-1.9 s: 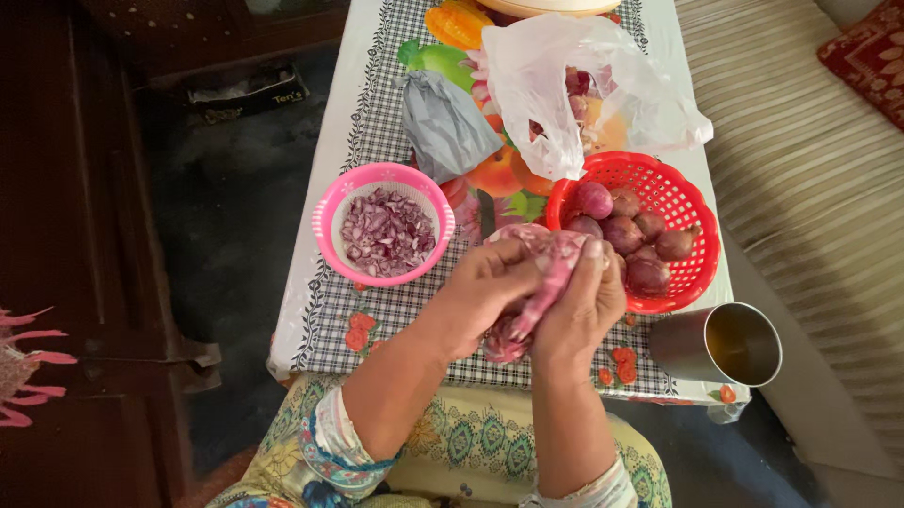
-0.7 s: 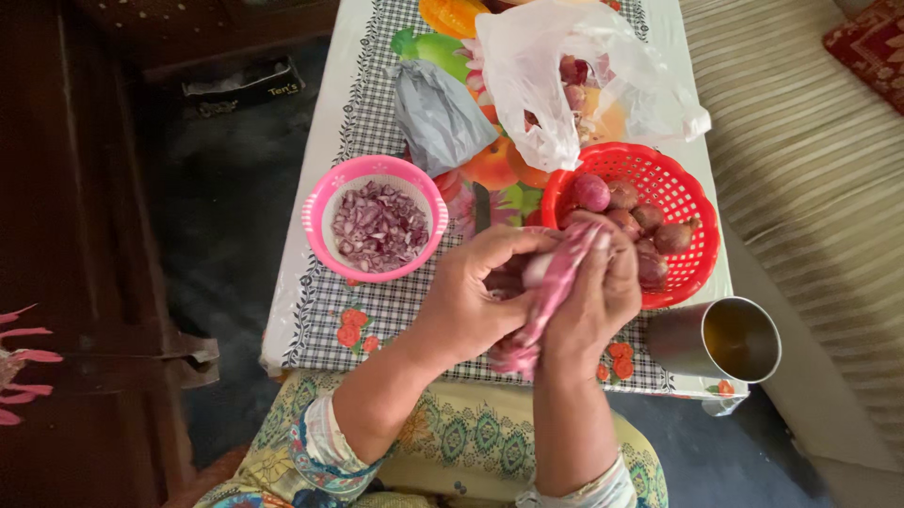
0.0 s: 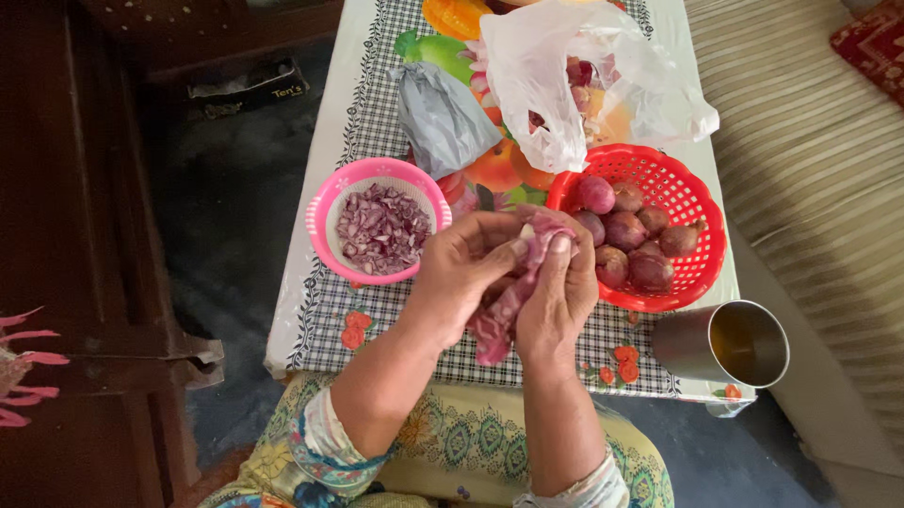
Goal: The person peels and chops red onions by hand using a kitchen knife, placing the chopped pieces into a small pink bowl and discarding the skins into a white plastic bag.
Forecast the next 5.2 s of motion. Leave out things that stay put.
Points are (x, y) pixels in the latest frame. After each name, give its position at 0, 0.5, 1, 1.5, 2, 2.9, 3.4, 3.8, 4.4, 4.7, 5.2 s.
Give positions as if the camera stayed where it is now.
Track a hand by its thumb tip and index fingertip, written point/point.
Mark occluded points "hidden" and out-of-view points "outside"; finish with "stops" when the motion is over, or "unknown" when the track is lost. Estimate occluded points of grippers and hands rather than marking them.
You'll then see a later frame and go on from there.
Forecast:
pink patterned cloth: (520, 282) (525, 296) (585, 277) (542, 286) (526, 297) (421, 321) (446, 368) stops
peeled red onion: (527, 240) (533, 263) (528, 247) hidden hidden (259, 122) (367, 156) (360, 167) (429, 188) (473, 215) (511, 278)
kitchen knife: (486, 202) (486, 202) (486, 202) (486, 202) (486, 202) (486, 202) (487, 245) (492, 234) (513, 225) (539, 246) (557, 236)
small pink bowl: (379, 220) (379, 220) (379, 220) (379, 220) (379, 220) (379, 220) (379, 220) (410, 237) (448, 250) stops
left hand: (523, 244)/(530, 221) (536, 276)/(542, 244) (499, 226)/(536, 217) (539, 254)/(552, 236) (521, 248)/(549, 228) (214, 128)/(261, 114) (343, 151)/(346, 129) (348, 163)/(357, 155) (409, 178)/(419, 162) (462, 227)/(476, 183) (483, 299)/(509, 241)
right hand: (567, 234)/(539, 213) (571, 223)/(552, 216) (656, 240)/(630, 196) (611, 243)/(571, 235) (587, 249)/(560, 222) (451, 271)/(460, 241) (494, 239)/(497, 232) (501, 260)/(520, 231) (517, 258)/(523, 230) (534, 258)/(541, 233) (499, 333)/(545, 238)

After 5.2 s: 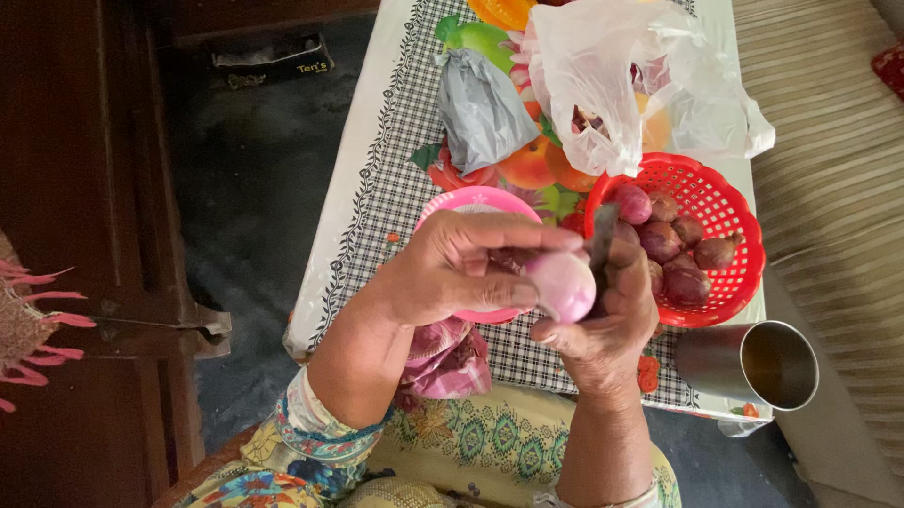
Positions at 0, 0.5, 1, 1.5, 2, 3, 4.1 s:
peeled red onion: (561, 285) (563, 297) (536, 273) (517, 244) (571, 236) (571, 245) (563, 234)
kitchen knife: (602, 243) (588, 251) (533, 246) (502, 249) (637, 233) (636, 274) (630, 271)
left hand: (531, 304)/(561, 245) (534, 313)/(561, 266) (504, 260)/(580, 225) (479, 177)/(540, 227) (540, 211)/(574, 206) (551, 229)/(569, 224) (567, 262)/(567, 208)
right hand: (541, 340)/(589, 244) (519, 331)/(583, 270) (512, 300)/(522, 260) (523, 252)/(503, 283) (564, 254)/(590, 220) (568, 265)/(596, 240) (578, 249)/(588, 223)

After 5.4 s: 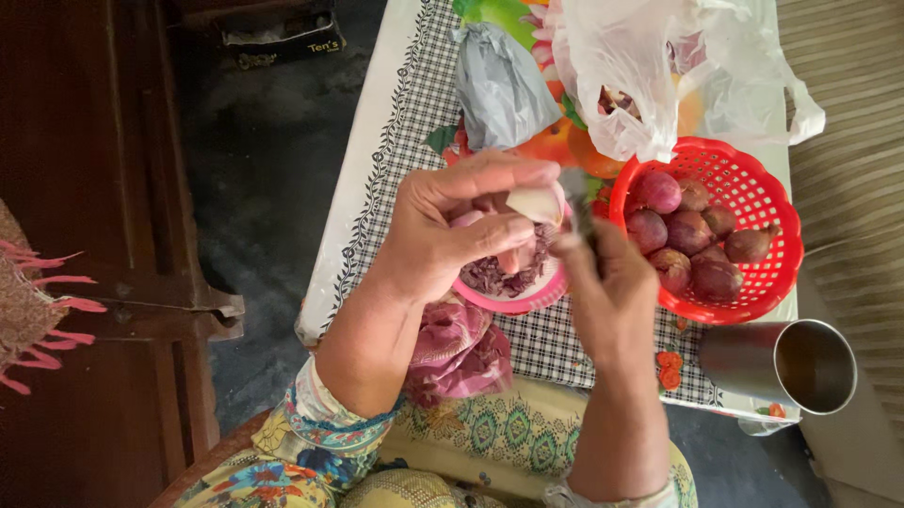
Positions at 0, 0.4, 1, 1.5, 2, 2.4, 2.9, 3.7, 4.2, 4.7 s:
peeled red onion: (534, 205) (554, 239) (568, 278) (597, 250) (579, 241) (577, 238) (579, 248) (549, 199) (566, 196) (573, 241)
kitchen knife: (582, 214) (623, 234) (597, 257) (629, 243) (612, 211) (610, 223) (746, 202) (677, 60) (775, 84) (664, 220)
left hand: (524, 227)/(538, 183) (546, 235)/(565, 213) (563, 251)/(586, 246) (597, 254)/(616, 227) (585, 250)/(589, 220) (577, 247)/(588, 214) (565, 244)/(593, 222) (531, 199)/(554, 161) (558, 206)/(559, 172) (568, 235)/(580, 219)
right hand: (565, 241)/(564, 243) (613, 268)/(616, 251) (554, 299)/(592, 259) (624, 270)/(585, 255) (597, 257)/(570, 235) (608, 260)/(581, 265) (734, 233)/(686, 263) (690, 54)/(712, 85) (713, 124)/(724, 118) (600, 257)/(597, 225)

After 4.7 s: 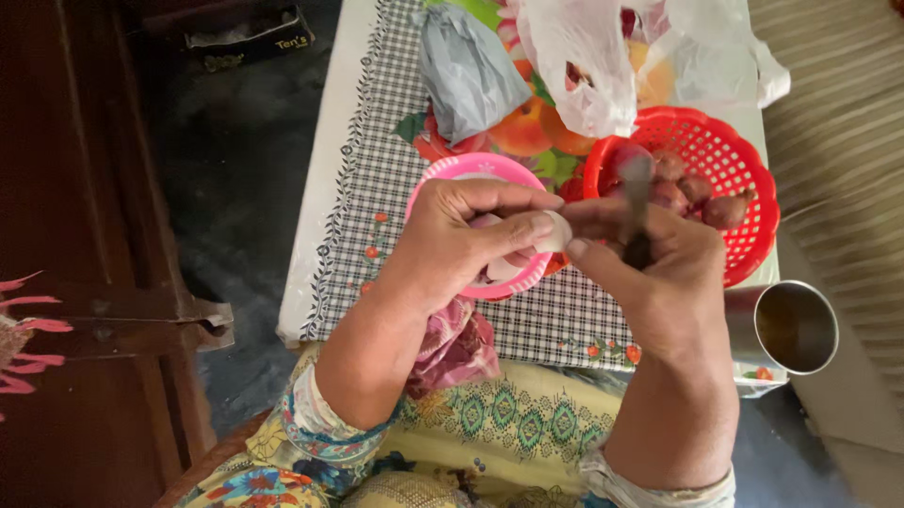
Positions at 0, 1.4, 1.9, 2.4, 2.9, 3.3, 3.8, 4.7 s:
peeled red onion: (548, 230) (563, 207) (572, 222) (550, 217) (415, 174) (435, 147) (545, 208) (546, 208)
kitchen knife: (636, 205) (647, 196) (655, 249) (615, 224) (553, 222) (512, 244) (634, 227) (627, 198)
left hand: (542, 225)/(554, 208) (552, 219)/(558, 190) (550, 227)/(565, 204) (541, 219)/(548, 199) (418, 123)/(436, 121) (429, 140)/(447, 122) (541, 237)/(559, 155) (535, 204)/(547, 174)
right hand: (575, 245)/(572, 213) (561, 224)/(591, 194) (562, 243)/(607, 229) (543, 234)/(572, 208) (538, 255)/(553, 229) (512, 276)/(537, 247) (556, 237)/(604, 169) (555, 228)/(566, 190)

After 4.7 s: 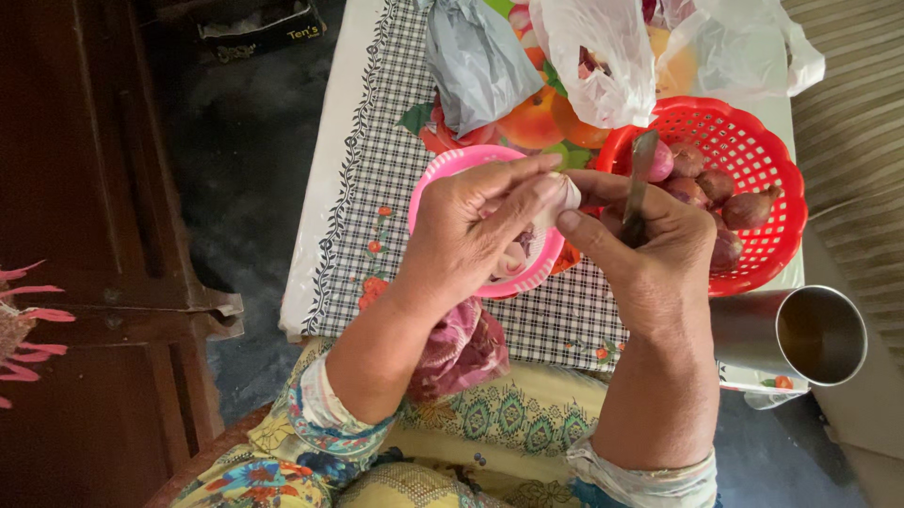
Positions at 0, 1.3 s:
kitchen knife: (638, 186) (670, 177)
left hand: (542, 193)/(555, 161) (545, 212)/(559, 170)
right hand: (562, 218)/(574, 178) (582, 216)/(582, 186)

